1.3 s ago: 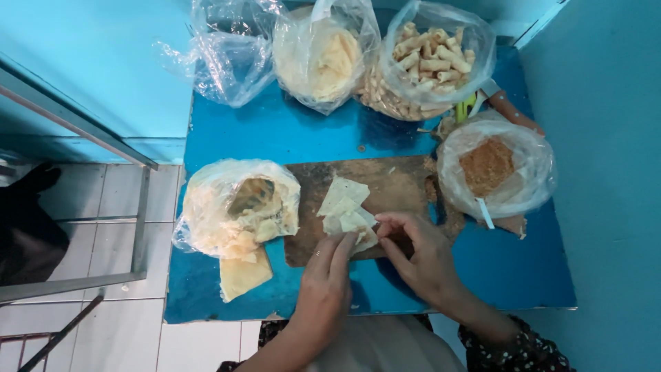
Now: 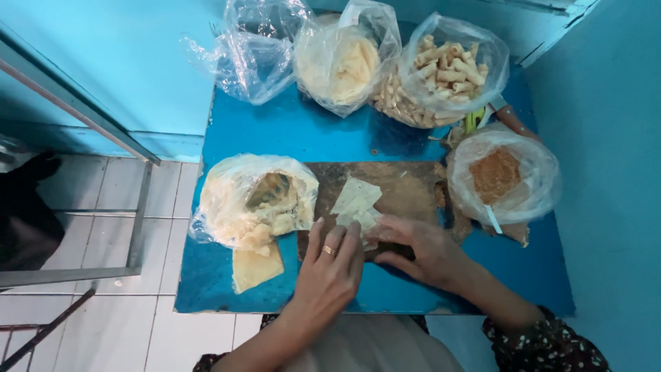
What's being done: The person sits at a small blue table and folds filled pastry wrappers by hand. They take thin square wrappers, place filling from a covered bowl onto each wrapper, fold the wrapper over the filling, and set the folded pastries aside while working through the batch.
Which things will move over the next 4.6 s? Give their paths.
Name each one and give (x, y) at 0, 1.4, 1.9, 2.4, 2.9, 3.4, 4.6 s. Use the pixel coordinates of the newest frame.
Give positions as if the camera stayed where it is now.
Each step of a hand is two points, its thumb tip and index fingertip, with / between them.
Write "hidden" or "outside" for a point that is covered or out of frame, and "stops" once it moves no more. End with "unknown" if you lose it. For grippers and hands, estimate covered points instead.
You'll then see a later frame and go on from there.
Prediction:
thin pastry wrapper: (362, 227) (355, 222) (358, 220) (362, 219) (366, 219) (351, 218) (360, 219)
left hand: (350, 263)/(353, 237) (365, 239)/(373, 219) (369, 239)/(373, 219) (370, 239)/(372, 220) (367, 241)/(371, 220) (354, 252)/(360, 228) (354, 260)/(354, 242)
right hand: (380, 261)/(381, 217) (383, 231)/(381, 207) (389, 232)/(388, 208) (388, 228)/(387, 212) (387, 230)/(388, 212) (370, 219)/(365, 201) (366, 215)/(360, 194)

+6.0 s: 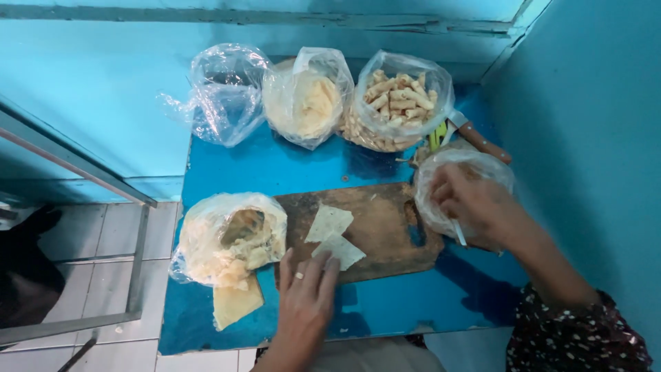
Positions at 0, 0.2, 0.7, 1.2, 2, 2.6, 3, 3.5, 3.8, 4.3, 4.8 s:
left hand: (327, 283)/(332, 257) (321, 274)/(316, 259) (301, 277)/(291, 267) (294, 276)/(288, 263) (305, 279)/(299, 260) (325, 292)/(328, 258) (324, 283)/(326, 259) (319, 283)/(318, 273) (313, 295)/(309, 268) (316, 289)/(316, 267) (320, 275)/(321, 256)
right hand: (445, 209)/(439, 186) (451, 215)/(442, 186) (447, 204)/(461, 175) (315, 280)/(305, 262) (360, 269)/(352, 242) (359, 270)/(355, 236) (359, 269)/(361, 232) (342, 273)/(342, 240) (341, 274)/(342, 244) (339, 291)/(338, 267) (341, 260)/(332, 239)

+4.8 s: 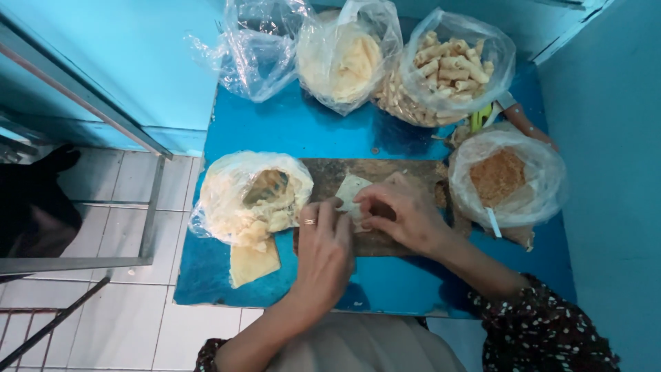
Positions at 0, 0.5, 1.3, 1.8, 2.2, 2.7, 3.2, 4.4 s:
thin pastry wrapper: (356, 218) (357, 220) (356, 217) (359, 215) (356, 216) (346, 218) (365, 234) (378, 255)
left hand: (345, 236)/(348, 217) (349, 239)/(355, 221) (353, 234)/(357, 218) (353, 230)/(356, 208) (343, 234)/(351, 205) (312, 236)/(327, 208) (365, 242)/(364, 225) (375, 266)/(376, 254)
right hand: (367, 224)/(361, 201) (371, 229)/(370, 211) (370, 223)/(369, 205) (370, 218)/(369, 205) (367, 218)/(365, 204) (359, 232)/(349, 214) (380, 233)/(368, 200) (396, 242)/(379, 212)

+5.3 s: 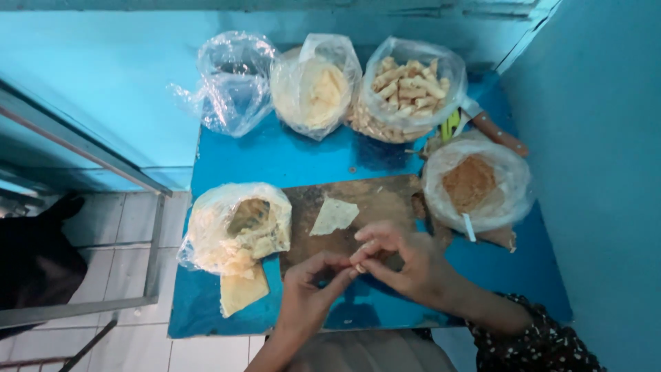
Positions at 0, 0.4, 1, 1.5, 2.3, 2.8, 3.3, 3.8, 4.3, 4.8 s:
thin pastry wrapper: (360, 267) (390, 198) hidden hidden hidden hidden hidden hidden hidden hidden
thin pastry wrapper: (335, 216) (335, 216) (340, 216) (347, 258) (321, 258) (321, 258) (333, 250) (333, 248) (320, 246) (322, 252)
left hand: (351, 275)/(350, 267) (346, 226)/(337, 196) (329, 242)/(330, 232) (323, 300)/(329, 273) (296, 295)/(298, 272) (303, 285)/(297, 270) (322, 275)/(318, 263) (325, 261)/(323, 248) (311, 275)/(307, 255) (315, 274)/(313, 263)
right hand: (365, 268)/(360, 229) (409, 190)/(408, 177) (482, 203)/(480, 171) (467, 204)/(455, 172) (321, 276)/(310, 237) (345, 249)/(331, 230) (349, 249)/(344, 216) (351, 247)/(349, 211) (340, 266)/(330, 230) (331, 264)/(318, 228)

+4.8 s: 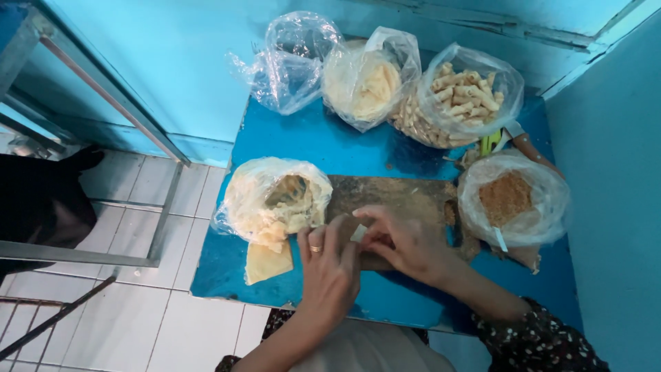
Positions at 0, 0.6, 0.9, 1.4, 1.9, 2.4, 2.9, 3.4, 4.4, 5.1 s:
thin pastry wrapper: (359, 235) (360, 229) (360, 229) (360, 227) (351, 229) (341, 222) (346, 225) hidden hidden hidden
stack of pale yellow wrappers: (268, 261) (268, 261) (268, 261) (268, 261) (268, 261) (268, 261) (272, 260) (308, 259) (392, 191) (431, 196)
left hand: (353, 254)/(353, 242) (356, 245)/(354, 238) (353, 246)/(356, 237) (349, 247)/(354, 229) (296, 250)/(302, 236) (238, 264)/(223, 259) (263, 272)/(250, 271) (305, 283)/(289, 253) (302, 269)/(267, 239) (303, 261)/(297, 245)
right hand: (367, 248)/(361, 211) (369, 244)/(372, 226) (367, 237)/(367, 213) (371, 236)/(369, 215) (354, 225)/(346, 211) (354, 245)/(339, 215) (356, 228)/(340, 204) (489, 103)/(525, 38) (402, 206)/(398, 173) (443, 191)/(441, 156)

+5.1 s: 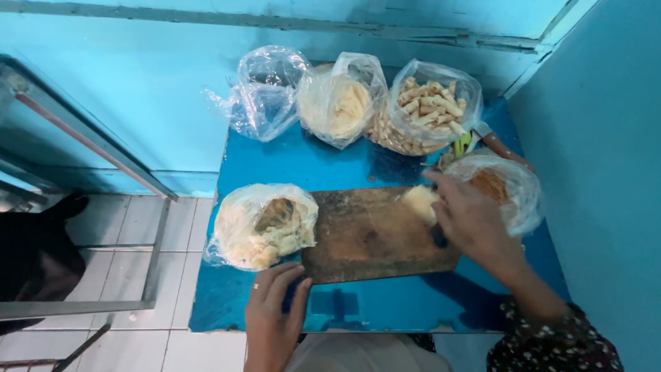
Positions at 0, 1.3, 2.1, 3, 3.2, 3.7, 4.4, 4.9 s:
stack of pale yellow wrappers: (420, 204) hidden (399, 239) (398, 254) (399, 256) (398, 258) (399, 236) (360, 242)
plastic bag of wrapper scraps: (263, 225) (264, 213) (276, 214) (278, 212) (277, 214) (276, 211) (265, 213) (265, 213)
left hand: (306, 284)/(298, 270) (289, 251)/(217, 219) (320, 264)/(258, 228) (272, 201)/(260, 196) (264, 203)/(258, 184) (238, 175)/(257, 170) (336, 270)/(339, 250) (342, 248)/(355, 245)
right hand: (431, 199)/(424, 167) (291, 189)/(283, 153) (415, 233)/(402, 196) (414, 250)/(394, 221) (414, 253)/(393, 224) (413, 256)/(393, 229) (421, 244)/(408, 198) (389, 244)/(373, 205)

